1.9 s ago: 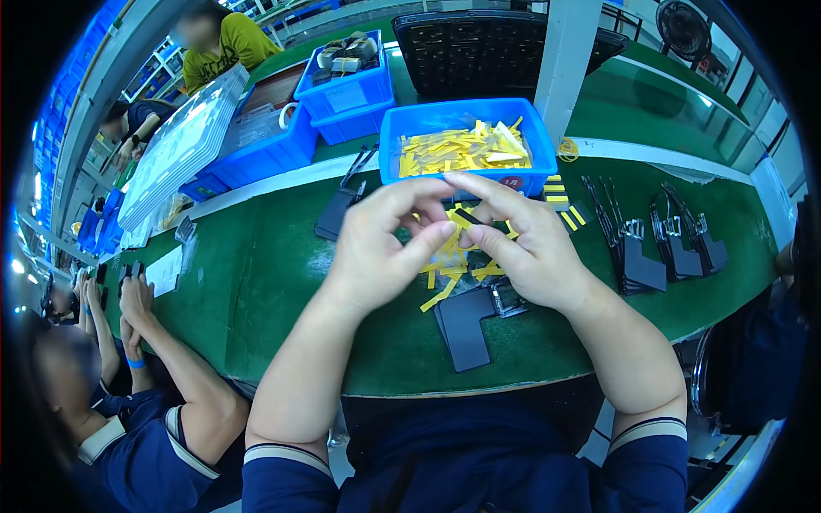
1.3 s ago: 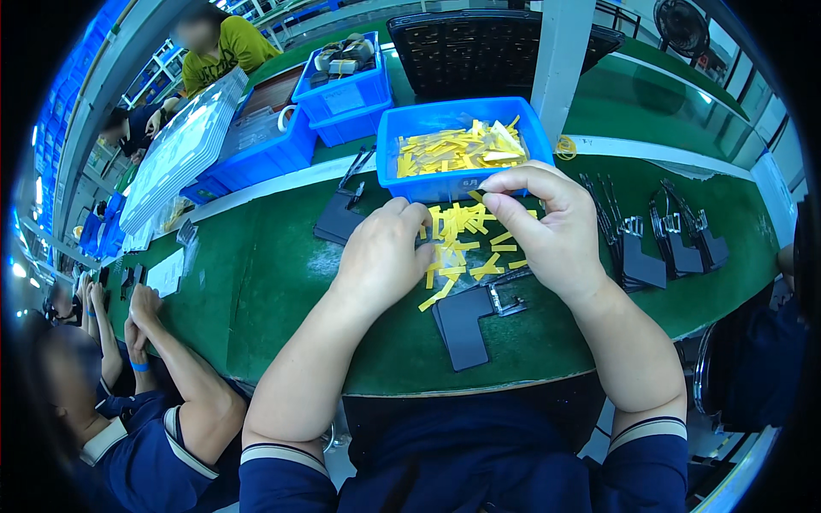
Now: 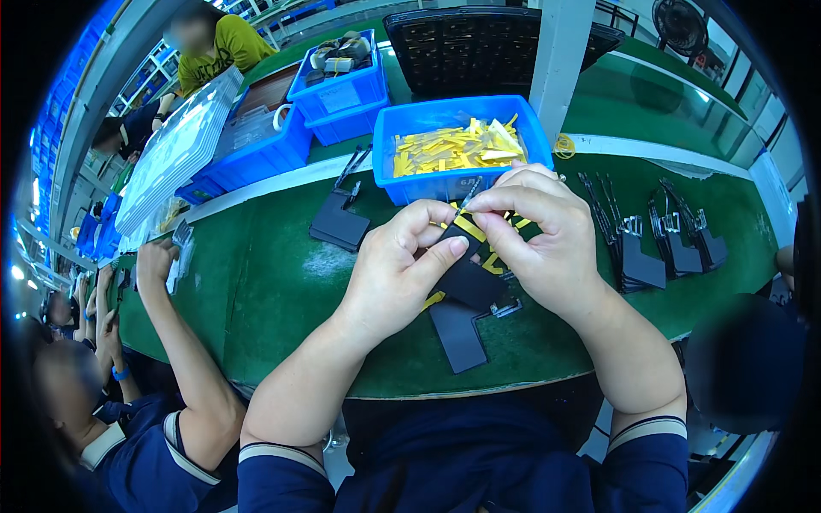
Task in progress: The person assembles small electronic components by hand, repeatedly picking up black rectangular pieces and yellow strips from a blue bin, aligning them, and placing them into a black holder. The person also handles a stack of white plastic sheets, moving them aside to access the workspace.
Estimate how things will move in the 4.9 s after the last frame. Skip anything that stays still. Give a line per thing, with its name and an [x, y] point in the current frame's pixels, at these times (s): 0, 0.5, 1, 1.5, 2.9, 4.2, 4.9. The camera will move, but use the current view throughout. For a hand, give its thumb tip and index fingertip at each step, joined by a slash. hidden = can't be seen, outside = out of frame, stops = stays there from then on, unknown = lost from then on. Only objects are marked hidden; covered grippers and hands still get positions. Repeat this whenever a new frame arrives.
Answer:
black L-shaped piece with cable: [470, 272] [473, 276] [473, 259] [462, 250] [458, 251] [467, 274] [445, 243]
left hand: [455, 244]/[452, 222] [465, 248]/[458, 224] [451, 239]/[444, 216] [451, 238]/[434, 203] [439, 219]/[441, 201] [452, 231]/[451, 208] [420, 204]/[423, 186]
right hand: [486, 219]/[482, 211] [476, 234]/[480, 222] [499, 211]/[500, 205] [484, 231]/[484, 227] [501, 192]/[498, 172] [496, 211]/[490, 202] [487, 192]/[477, 186]

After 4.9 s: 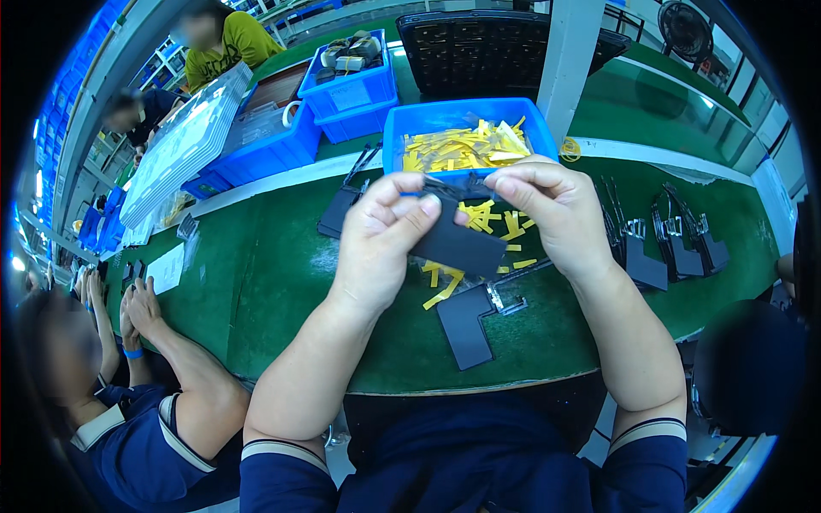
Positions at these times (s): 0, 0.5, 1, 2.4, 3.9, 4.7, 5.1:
black L-shaped piece with cable: [454, 240] [428, 215] [467, 258] [473, 276] [471, 248] [475, 275] [472, 284]
left hand: [431, 201]/[434, 183] [401, 178]/[398, 161] [463, 231]/[451, 211] [472, 245]/[464, 216] [455, 221]/[457, 212] [469, 237]/[471, 226] [470, 244]/[475, 235]
right hand: [496, 191]/[486, 185] [456, 252]/[458, 241] [489, 223]/[485, 210] [481, 231]/[481, 229] [479, 231]/[484, 218] [481, 246]/[488, 237] [477, 250]/[487, 240]

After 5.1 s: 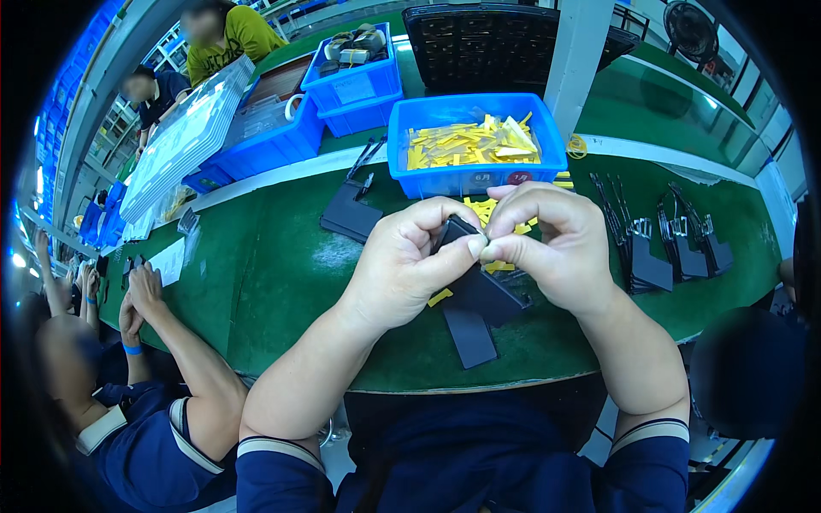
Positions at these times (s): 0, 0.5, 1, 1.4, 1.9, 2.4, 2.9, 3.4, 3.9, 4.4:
black L-shaped piece with cable: [478, 282] [478, 253] [476, 245] [481, 244] [485, 251] [481, 254] [474, 249] [476, 247] stops
left hand: [478, 242]/[482, 233] [471, 244]/[473, 184] [459, 233]/[455, 219] [463, 235]/[458, 220] [462, 233]/[457, 224] [453, 235]/[452, 228] [457, 224]/[451, 220] [456, 230]/[451, 223] stops
right hand: [484, 247]/[495, 237] [493, 219]/[484, 209] [481, 218]/[472, 207] [481, 211]/[473, 205] [479, 215]/[472, 212] [469, 221]/[464, 216] stops

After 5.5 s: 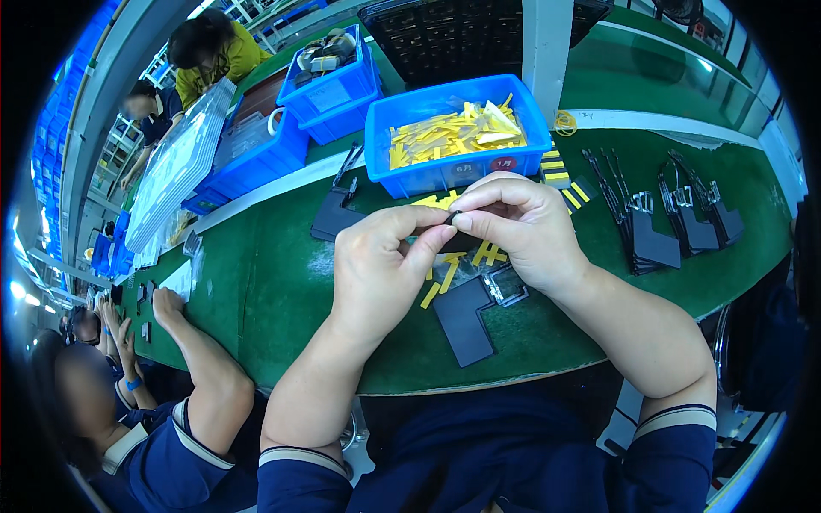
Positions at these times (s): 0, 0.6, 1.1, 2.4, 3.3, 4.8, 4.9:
black L-shaped piece with cable: [459, 239] [459, 236] [454, 261] [416, 240] [275, 226] stops
black L-shaped piece with cable: [335, 219] [335, 219] [335, 219] hidden [354, 215] [458, 265] [462, 268]
left hand: [445, 230]/[439, 215] [435, 227]/[432, 216] [434, 222]/[435, 219] [397, 208]/[399, 206] [368, 222]/[323, 203] [457, 244]/[447, 224] [460, 249]/[451, 227]
right hand: [459, 221]/[455, 208] [468, 214]/[464, 202] [477, 228]/[467, 210] [470, 217]/[469, 163] [472, 243]/[458, 212] [480, 224]/[476, 217] [479, 228]/[478, 219]

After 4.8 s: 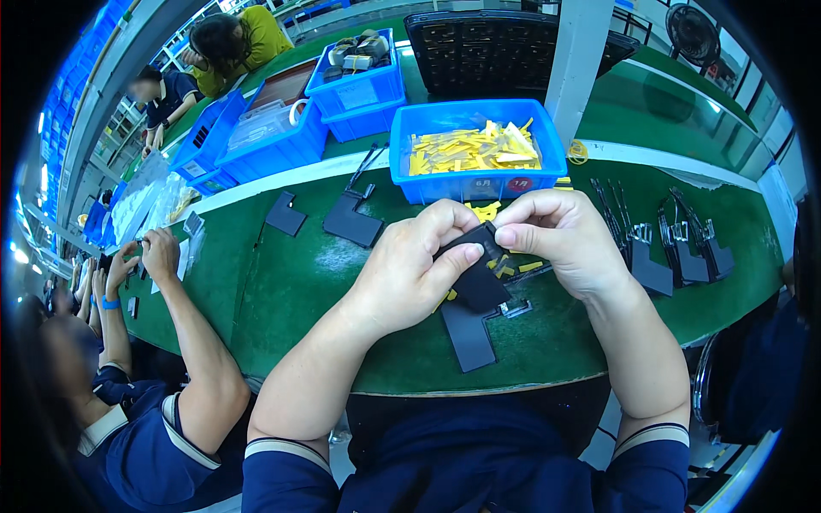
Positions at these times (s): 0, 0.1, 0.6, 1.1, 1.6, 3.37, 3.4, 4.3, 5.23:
black L-shaped piece with cable: [476, 272] [478, 275] [478, 276] [482, 271] [478, 254] [475, 249] [475, 249] [487, 255] [483, 249]
left hand: [474, 253]/[466, 233] [477, 257]/[469, 236] [470, 255]/[470, 234] [481, 254]/[475, 236] [473, 224]/[464, 213] [473, 244]/[469, 218] [472, 244]/[467, 220] [477, 242]/[472, 228] [460, 237]/[459, 229]
right hand: [500, 236]/[495, 229] [497, 240]/[496, 231] [509, 240]/[502, 228] [497, 242]/[501, 233] [490, 237]/[496, 231] [490, 229]/[485, 216] [488, 231]/[483, 219] [487, 224]/[480, 214] [481, 221]/[478, 217]

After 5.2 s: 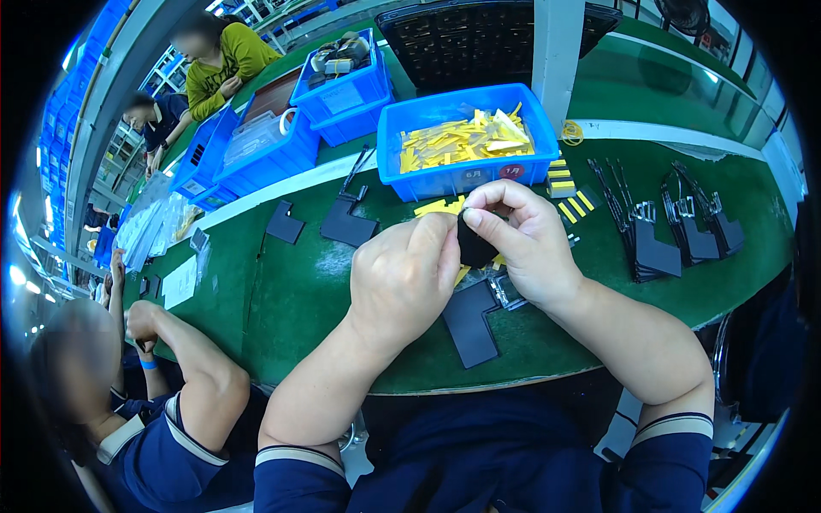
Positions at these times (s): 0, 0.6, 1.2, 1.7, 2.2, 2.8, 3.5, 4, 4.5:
black L-shaped piece with cable: [476, 242] [471, 251] [472, 252] [472, 250] [470, 254] [469, 251] [465, 258] [466, 257] [466, 268]
right hand: [471, 214]/[468, 210] [468, 224]/[466, 218] [467, 226]/[463, 220] [465, 226]/[465, 222] [467, 232]/[468, 227] [472, 232]/[474, 225] [488, 228]/[476, 208] [492, 223]/[487, 212] [486, 235]/[480, 225]

